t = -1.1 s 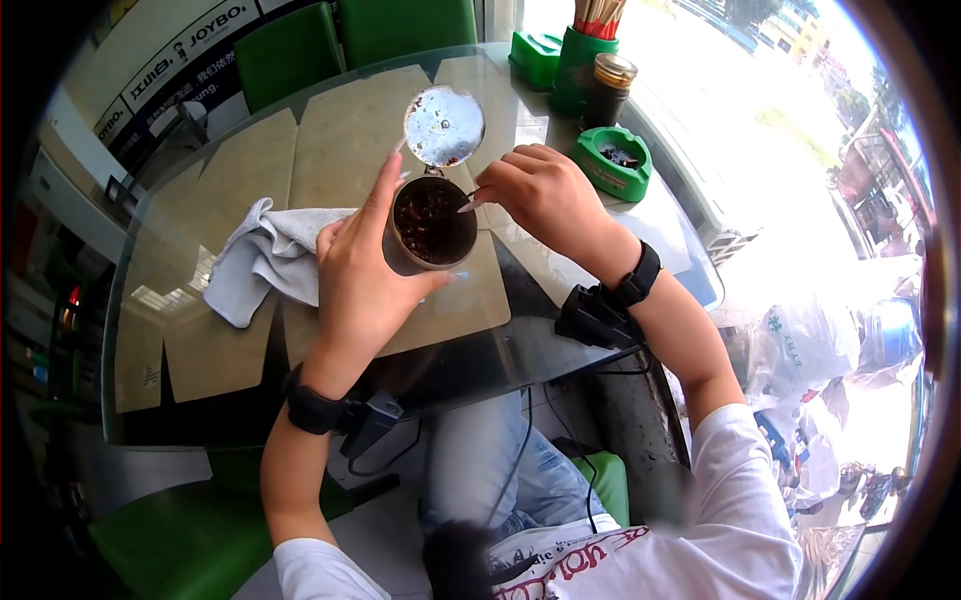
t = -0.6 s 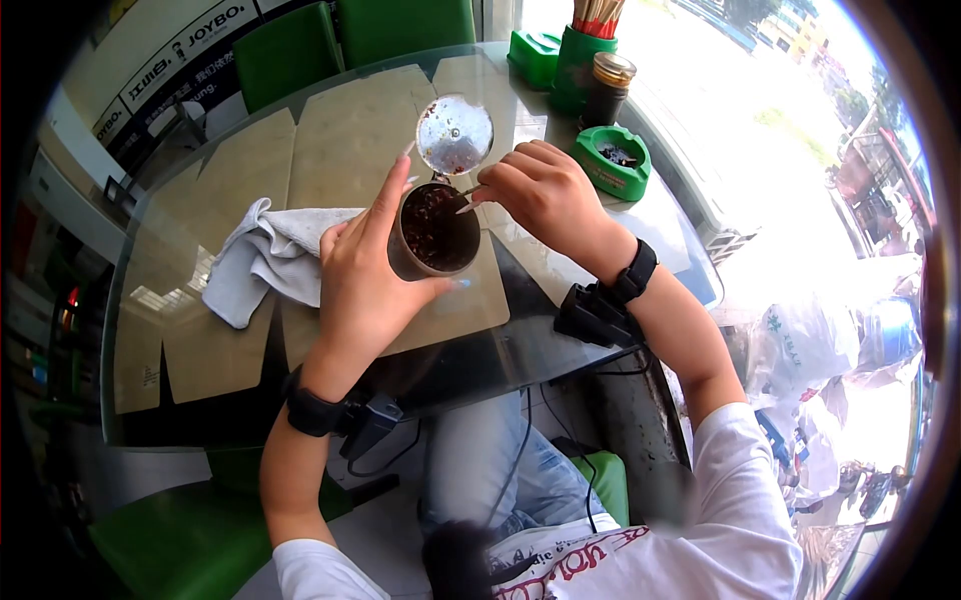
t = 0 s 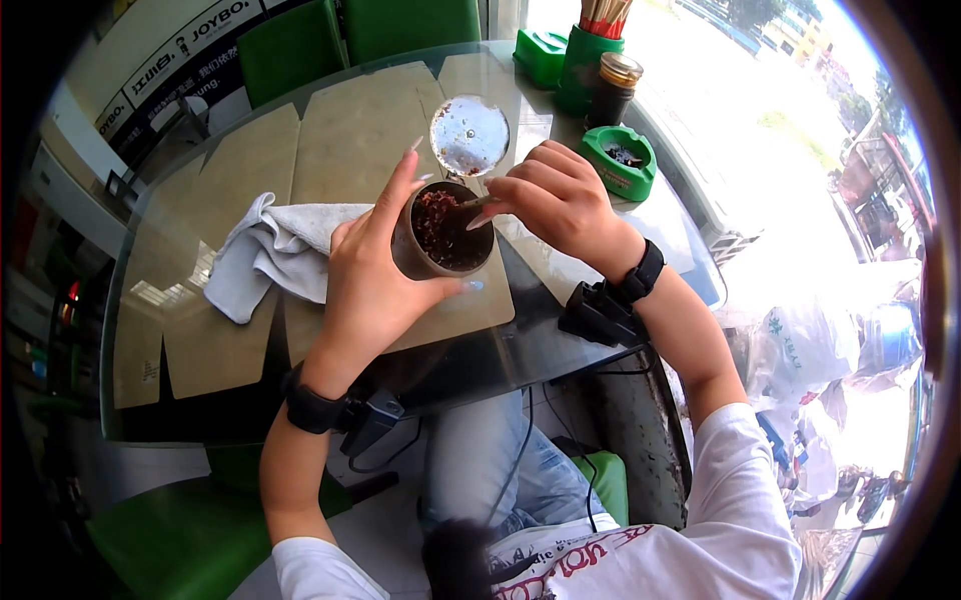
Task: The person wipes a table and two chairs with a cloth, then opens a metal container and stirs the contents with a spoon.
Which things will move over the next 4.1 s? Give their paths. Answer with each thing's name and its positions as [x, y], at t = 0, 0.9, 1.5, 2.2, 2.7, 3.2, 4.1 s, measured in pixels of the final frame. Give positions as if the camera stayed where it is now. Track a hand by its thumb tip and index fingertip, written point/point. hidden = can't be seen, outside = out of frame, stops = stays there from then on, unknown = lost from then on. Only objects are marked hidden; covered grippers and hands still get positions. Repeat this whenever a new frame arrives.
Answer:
metal chili container with hinged lid: [446, 231] [413, 197] [408, 199] [405, 198] [411, 200] [431, 216] [424, 216]
small metal spoon: [467, 208] [459, 191] [454, 186] [454, 184] [450, 170] [462, 210] [461, 220]
left hand: [452, 285]/[412, 149] [436, 242]/[339, 135] [436, 240]/[344, 138] [433, 239]/[343, 137] [431, 249]/[368, 137] [443, 265]/[400, 150] [446, 264]/[386, 151]
right hand: [488, 211]/[496, 190] [490, 192]/[504, 171] [492, 179]/[487, 165] [490, 187]/[477, 169] [494, 180]/[474, 152] [483, 206]/[492, 203] [479, 190]/[484, 211]

